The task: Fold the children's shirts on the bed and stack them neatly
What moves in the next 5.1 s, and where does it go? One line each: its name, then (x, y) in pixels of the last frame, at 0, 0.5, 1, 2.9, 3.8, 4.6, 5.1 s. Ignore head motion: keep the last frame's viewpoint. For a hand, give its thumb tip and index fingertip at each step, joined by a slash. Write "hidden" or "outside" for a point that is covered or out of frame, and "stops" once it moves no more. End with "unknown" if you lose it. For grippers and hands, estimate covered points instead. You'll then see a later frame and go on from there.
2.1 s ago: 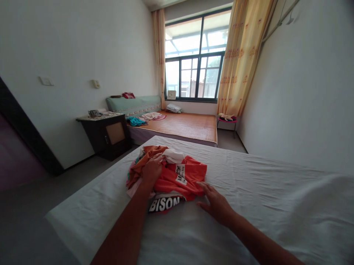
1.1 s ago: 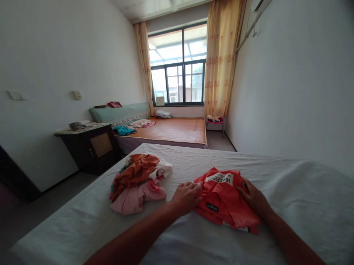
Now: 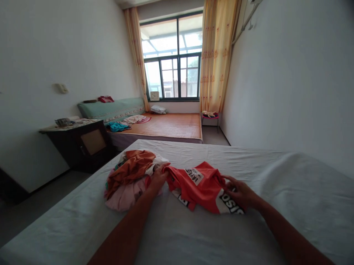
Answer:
red T-shirt with white lettering: (200, 188) (212, 183) (256, 166) (224, 162) (218, 191) (218, 191) (217, 188)
left hand: (171, 170)/(171, 163) (171, 174)/(172, 166) (199, 156)/(201, 150) (178, 138)/(174, 140) unknown
right hand: (226, 190)/(221, 175) (260, 169)/(255, 164) (276, 112)/(267, 105) (290, 135)/(291, 136) (300, 217)/(291, 218) (267, 204)/(260, 197) (257, 237)/(246, 216)

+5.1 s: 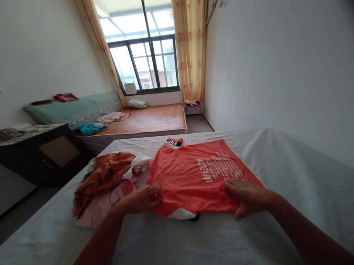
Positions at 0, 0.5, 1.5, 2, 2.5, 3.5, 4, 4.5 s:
red T-shirt with white lettering: (199, 178) (197, 170) (199, 163) (193, 172) (199, 173) stops
left hand: (158, 204)/(162, 204) (157, 194)/(156, 196) (155, 181)/(159, 171) (154, 182)/(157, 168) (154, 173)/(159, 169) (175, 187)/(174, 174) (165, 155)/(165, 156) (169, 146)/(170, 145)
right hand: (236, 215)/(227, 198) (253, 183)/(249, 184) (247, 158)/(247, 151) (230, 165)/(227, 158) (188, 170)/(187, 167) (229, 161)/(226, 156) (221, 151)/(218, 145) (220, 145)/(221, 139)

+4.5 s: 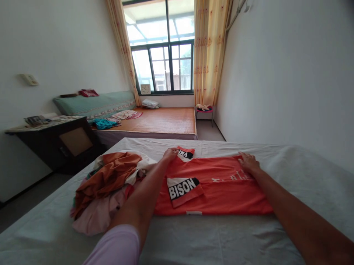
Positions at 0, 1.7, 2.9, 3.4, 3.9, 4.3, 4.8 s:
red T-shirt with white lettering: (209, 185) (216, 187) (222, 206) (218, 202) (220, 206) (220, 206) (217, 204)
left hand: (178, 152)/(180, 151) (180, 153)/(180, 154) (178, 202)/(186, 198) (167, 181)/(168, 172) (185, 202)/(185, 185) (184, 201)/(184, 184) unknown

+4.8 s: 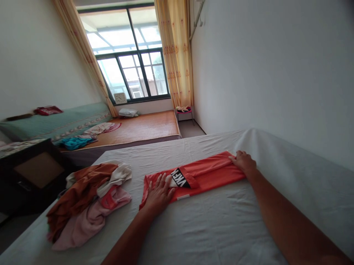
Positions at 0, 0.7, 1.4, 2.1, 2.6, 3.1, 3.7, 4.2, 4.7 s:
red T-shirt with white lettering: (195, 179) (192, 179) (185, 182) (154, 199) (138, 205) (144, 200) (146, 199) stops
right hand: (230, 156)/(236, 154) (215, 159)/(218, 155) (210, 164)/(214, 163) (186, 167)/(185, 164) (156, 170)/(155, 173) (155, 203)/(156, 191) (167, 206)/(160, 207) (161, 208)/(162, 210) (160, 211)/(155, 206)

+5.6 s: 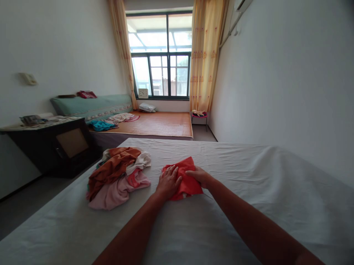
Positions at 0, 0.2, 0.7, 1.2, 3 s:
red T-shirt with white lettering: (184, 179) (220, 169) (270, 175) (299, 178) (299, 178)
rust-orange cartoon T-shirt: (112, 167) (112, 167) (112, 167) (112, 167) (228, 188)
left hand: (181, 177)/(179, 167) (178, 173)/(178, 164) (179, 179)/(179, 173) (173, 177)/(177, 173) (215, 216)/(225, 211)
right hand: (185, 173)/(182, 170) (211, 168)/(210, 163) unknown

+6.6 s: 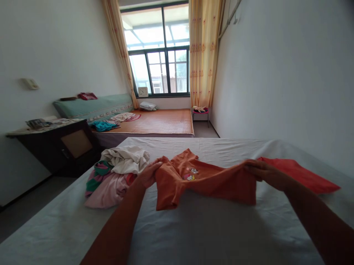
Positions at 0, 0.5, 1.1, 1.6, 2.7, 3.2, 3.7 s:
rust-orange cartoon T-shirt: (202, 179) (201, 126) (203, 185) (200, 169) (198, 171) (199, 171) (204, 172)
left hand: (164, 164)/(165, 159) (159, 117)/(159, 110) (161, 209)/(166, 205) (162, 170)/(162, 168) (172, 169)/(173, 166) (168, 178)/(175, 181) (170, 178)/(176, 179)
right hand: (241, 166)/(239, 168) (261, 118)/(258, 117) (258, 201)/(254, 205) (235, 168)/(233, 165) (232, 176)/(227, 171) (231, 176)/(226, 172) (190, 171)/(185, 170)

